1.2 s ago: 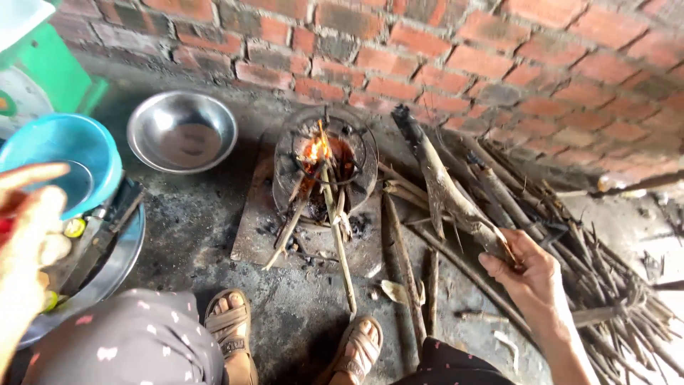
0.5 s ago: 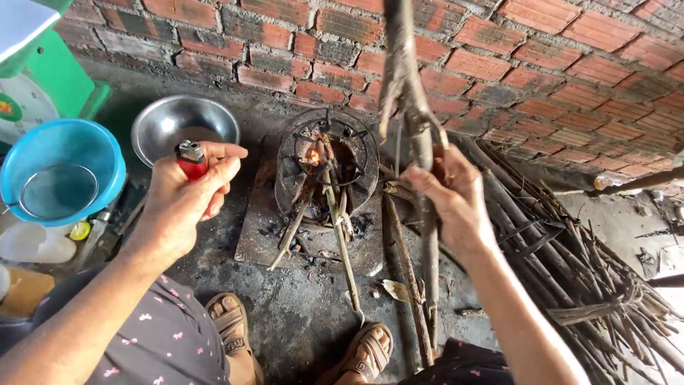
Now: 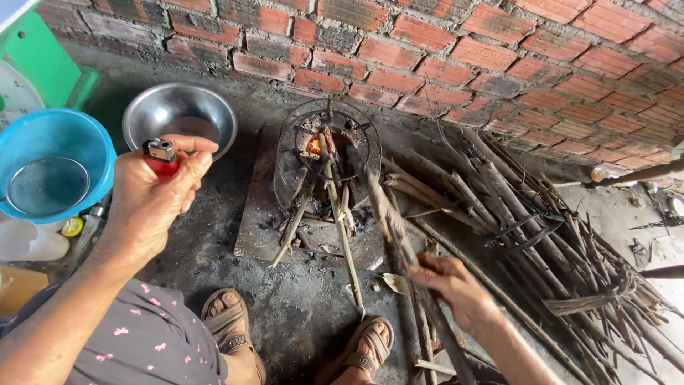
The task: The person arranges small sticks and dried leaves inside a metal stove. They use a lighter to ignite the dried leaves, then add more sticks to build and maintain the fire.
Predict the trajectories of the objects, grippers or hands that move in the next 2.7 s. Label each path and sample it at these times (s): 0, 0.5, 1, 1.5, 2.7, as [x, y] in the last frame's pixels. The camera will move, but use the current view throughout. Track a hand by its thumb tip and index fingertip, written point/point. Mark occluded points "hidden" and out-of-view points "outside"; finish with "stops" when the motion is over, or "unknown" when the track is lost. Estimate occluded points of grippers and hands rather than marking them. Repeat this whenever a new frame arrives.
red lighter: [160, 157] [185, 167] [224, 185] [220, 195] [162, 245]
thick forked stick with charred tip: [411, 262] [368, 283] [448, 268] [519, 250] hidden
left hand: [210, 155]/[215, 151] [234, 166]/[241, 163] [248, 196]/[250, 197] [253, 199]/[256, 198] [220, 232]/[227, 213]
right hand: [412, 273]/[421, 257] [374, 313]/[379, 302] [450, 293]/[449, 287] [512, 267]/[515, 258] [384, 281]/[385, 279]

